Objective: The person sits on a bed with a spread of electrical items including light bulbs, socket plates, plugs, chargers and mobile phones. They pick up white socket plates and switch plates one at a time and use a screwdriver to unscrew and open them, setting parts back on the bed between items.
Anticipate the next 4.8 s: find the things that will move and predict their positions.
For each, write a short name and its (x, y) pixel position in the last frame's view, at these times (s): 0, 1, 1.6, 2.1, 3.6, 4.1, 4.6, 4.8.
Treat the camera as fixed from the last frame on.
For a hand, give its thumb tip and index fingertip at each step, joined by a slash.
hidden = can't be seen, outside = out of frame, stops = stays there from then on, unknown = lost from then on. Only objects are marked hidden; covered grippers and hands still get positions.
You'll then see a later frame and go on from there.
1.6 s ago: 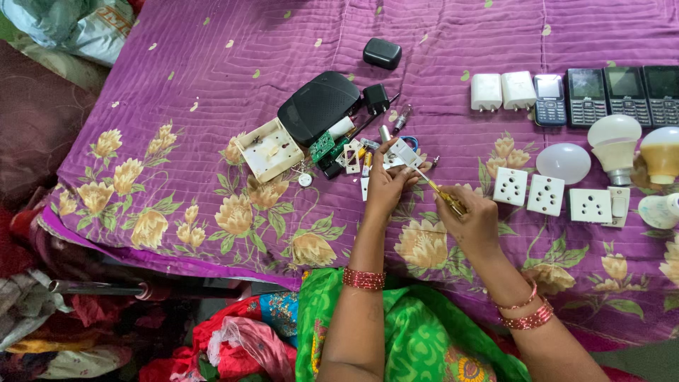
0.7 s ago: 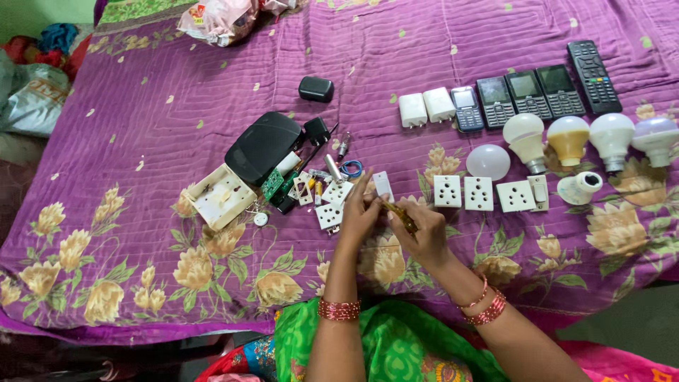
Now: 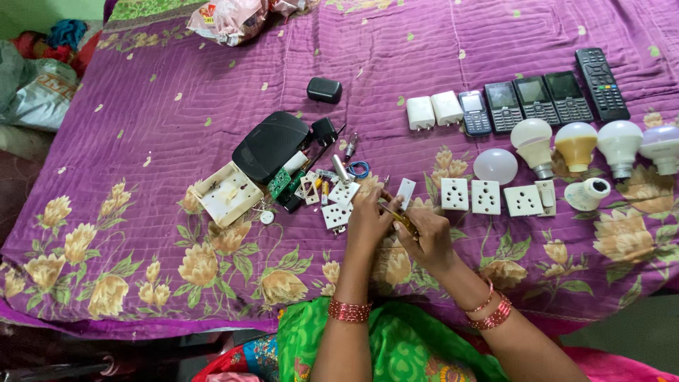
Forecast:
yellow-handled screwdriver: (400, 219) (415, 240) (416, 250) (413, 250) (431, 234) (427, 238) (424, 239) (419, 239)
white rocker switch: (404, 193) (409, 191) (425, 190) (434, 194) (423, 192) (416, 193) (434, 187) (436, 186)
left hand: (402, 198)/(387, 200) (407, 200)/(409, 186) (421, 205)/(412, 172) (430, 204)/(423, 193) (428, 205)/(420, 172) (424, 212)/(408, 176) (433, 209)/(430, 169) (433, 208)/(431, 171)
right hand: (398, 223)/(404, 222) (413, 242)/(416, 237) (415, 254)/(422, 244) (413, 254)/(426, 248) (431, 239)/(423, 237) (426, 241)/(424, 240) (422, 242)/(421, 238) (421, 245)/(421, 238)

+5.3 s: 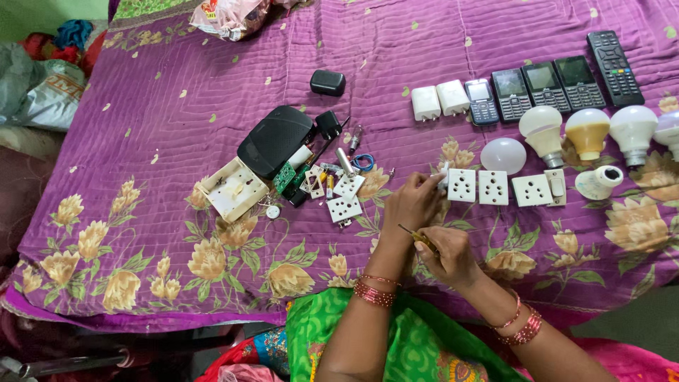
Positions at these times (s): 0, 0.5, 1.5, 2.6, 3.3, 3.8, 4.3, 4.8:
yellow-handled screwdriver: (418, 237) (416, 236) hidden outside (555, 185) (603, 166) (590, 169) (620, 168)
white rocker switch: (442, 177) (438, 177) (411, 197) (414, 178) (523, 177) (577, 178) (558, 181) (585, 174)
white bulb holder: (598, 183) (598, 183) (598, 183) outside outside stops
left hand: (441, 194)/(440, 175) (432, 191)/(421, 195) (398, 200)/(402, 189) (405, 187)/(407, 177) (453, 226)/(451, 211) (431, 207)/(427, 192) (429, 201)/(426, 188) (422, 198)/(425, 187)
right hand: (418, 240)/(420, 234) (417, 241)/(419, 233) (504, 219)/(484, 225) outside (509, 191)/(520, 170) (573, 190)/(590, 184) (571, 192)/(576, 185) (595, 187)/(594, 182)

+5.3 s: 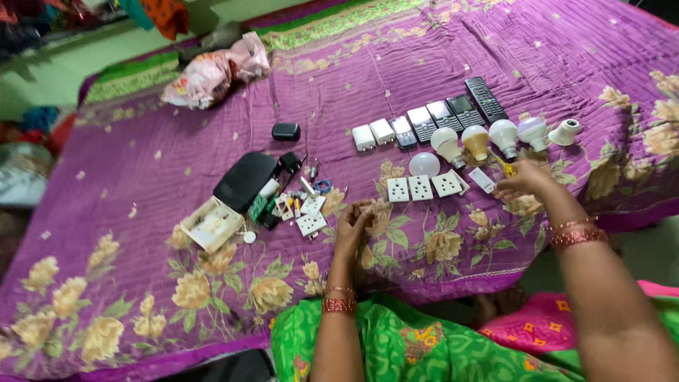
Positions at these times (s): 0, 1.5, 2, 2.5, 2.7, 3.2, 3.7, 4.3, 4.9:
yellow-handled screwdriver: (505, 166) (491, 179) (495, 177) (484, 175) (487, 174) (488, 173) (480, 178) (482, 175) (488, 173)
left hand: (371, 212)/(371, 203) (457, 186)/(464, 172) (455, 182)/(460, 177) (460, 183)/(469, 171) (461, 186)/(471, 168) (482, 196)/(482, 157) (482, 197)/(481, 162) (471, 200)/(477, 163) (472, 187)/(484, 155)
right hand: (496, 184)/(498, 181) (484, 192)/(479, 194) (484, 195)/(488, 195) (479, 200)/(485, 178) (483, 196)/(484, 174) (489, 193)/(484, 168) (486, 202)/(477, 172) (476, 197)/(476, 171) (480, 191)/(480, 185)

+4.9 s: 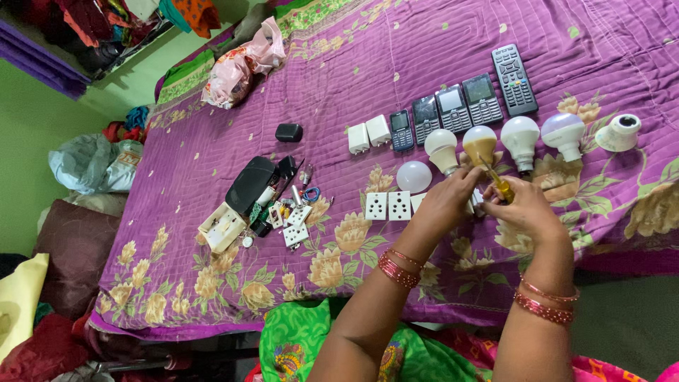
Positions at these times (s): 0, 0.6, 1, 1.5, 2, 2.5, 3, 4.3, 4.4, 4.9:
yellow-handled screwdriver: (499, 183) (513, 178) (511, 179) (496, 175) (498, 174) (501, 174) (503, 175) (509, 174) (510, 175) (530, 169)
left hand: (467, 205)/(480, 167) (480, 203)/(490, 176) (472, 213)/(486, 173) (475, 210)/(484, 173) (476, 207)/(490, 174) (468, 208)/(486, 170) (475, 209)/(488, 165) (478, 222)/(493, 166) (477, 223)/(495, 168) (478, 225)/(499, 168)
right hand: (483, 205)/(489, 195) (497, 203)/(502, 194) (491, 195)/(502, 189) (480, 198)/(494, 186) (479, 195)/(496, 190) (485, 191)/(495, 190) (484, 194)/(492, 189) (490, 187)/(500, 189) (491, 186)/(501, 188) (509, 179)/(516, 187)

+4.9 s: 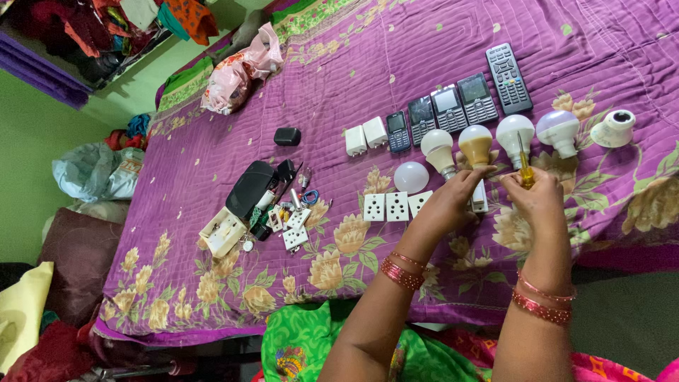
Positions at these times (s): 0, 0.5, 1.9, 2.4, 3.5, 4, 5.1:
yellow-handled screwdriver: (525, 168) (523, 152) (356, 264) (364, 263) (366, 268) (372, 269) (368, 245)
small silver cylinder: (295, 198) (295, 198) (295, 204) (291, 209) (350, 238) (349, 241) (324, 218)
left hand: (474, 224)/(495, 167) (417, 214)/(405, 166) (310, 223)/(301, 212) (292, 222)/(291, 220) (347, 231)/(345, 224) (346, 245)/(350, 220) (318, 213)/(321, 205)
right hand: (505, 178)/(512, 186) (495, 153)/(505, 165) (357, 267)/(362, 257) (360, 261)/(369, 260) (356, 257)/(355, 248) (359, 259)/(360, 254) (360, 249)/(365, 233)

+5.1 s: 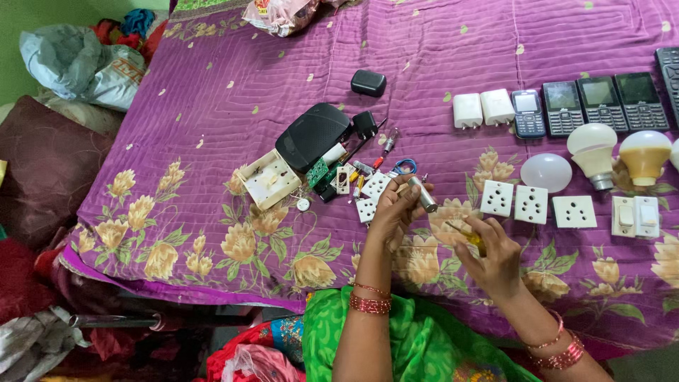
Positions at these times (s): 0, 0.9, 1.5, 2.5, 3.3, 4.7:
yellow-handled screwdriver: (470, 236) (455, 276) (463, 264) (454, 239) (455, 247) (472, 259)
small silver cylinder: (422, 194) (425, 191) (473, 151) (486, 153) stops
white five-hole socket plate: (377, 186) (377, 186) (377, 186) (377, 186) (367, 196) (445, 215)
white five-hole socket plate: (366, 209) (366, 209) (366, 209) (366, 209) (376, 209) (455, 224)
left hand: (416, 186)/(414, 178) (426, 187)/(418, 170) (473, 150)/(464, 137) (374, 185)/(362, 176) (365, 213)/(359, 184) (441, 231)/(459, 198)
right hand: (457, 239)/(469, 222) (452, 252)/(447, 239) (457, 249)/(458, 233) (451, 237)/(460, 213) (447, 240)/(451, 232) (448, 250)/(470, 218)

